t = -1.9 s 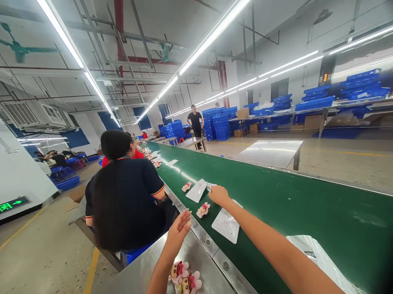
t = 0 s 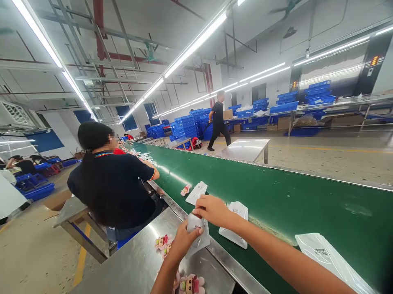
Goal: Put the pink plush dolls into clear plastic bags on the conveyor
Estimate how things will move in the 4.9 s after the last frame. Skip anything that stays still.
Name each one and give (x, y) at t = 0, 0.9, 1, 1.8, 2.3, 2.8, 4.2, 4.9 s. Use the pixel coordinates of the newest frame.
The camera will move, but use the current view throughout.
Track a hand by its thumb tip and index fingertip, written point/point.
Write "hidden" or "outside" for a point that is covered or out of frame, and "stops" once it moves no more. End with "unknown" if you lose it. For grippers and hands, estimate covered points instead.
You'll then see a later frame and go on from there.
clear plastic bag with white backing: (198, 232) (223, 205) (242, 230) (242, 230) (242, 230) (242, 230) (242, 230) hidden
pink plush doll: (185, 190) (196, 193) (198, 194) (181, 230) stops
pink plush doll: (193, 284) (193, 284) (193, 284) (191, 287) (184, 268) stops
left hand: (203, 228)/(199, 225) (198, 197)/(196, 190) (200, 199)/(200, 191) (160, 224)/(160, 218) (146, 231)/(149, 227) unknown
right hand: (196, 208)/(199, 214) (228, 194)/(230, 196) (233, 192)/(233, 192) outside/(182, 260) (193, 265)/(186, 242) (197, 256)/(190, 244) (198, 257)/(192, 247) (199, 257)/(192, 250)

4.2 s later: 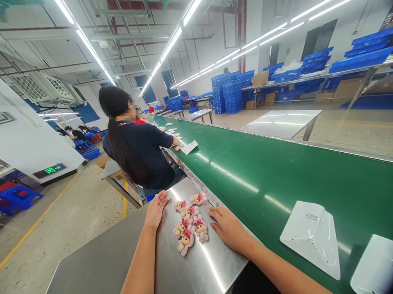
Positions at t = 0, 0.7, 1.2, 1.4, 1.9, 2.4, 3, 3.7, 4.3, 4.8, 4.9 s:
right hand: (214, 224)/(208, 215) (215, 224)/(208, 217) (215, 224)/(208, 217) (215, 224)/(208, 217) (215, 224)/(208, 218) (215, 224)/(208, 218) (215, 224)/(208, 218) (215, 224)/(208, 218) (215, 224)/(208, 218) (215, 218)/(209, 212) (217, 204)/(211, 200)

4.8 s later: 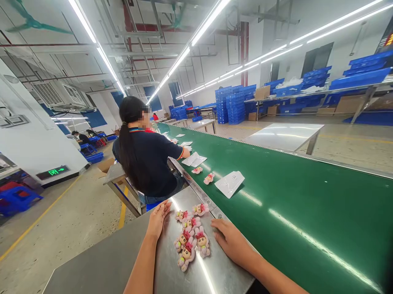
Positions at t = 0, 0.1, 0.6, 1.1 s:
pink plush doll: (209, 179) (209, 179) (211, 185) (200, 208)
right hand: (217, 232)/(211, 225) (219, 217)/(214, 212) (207, 189)/(210, 182) (192, 192)/(198, 195)

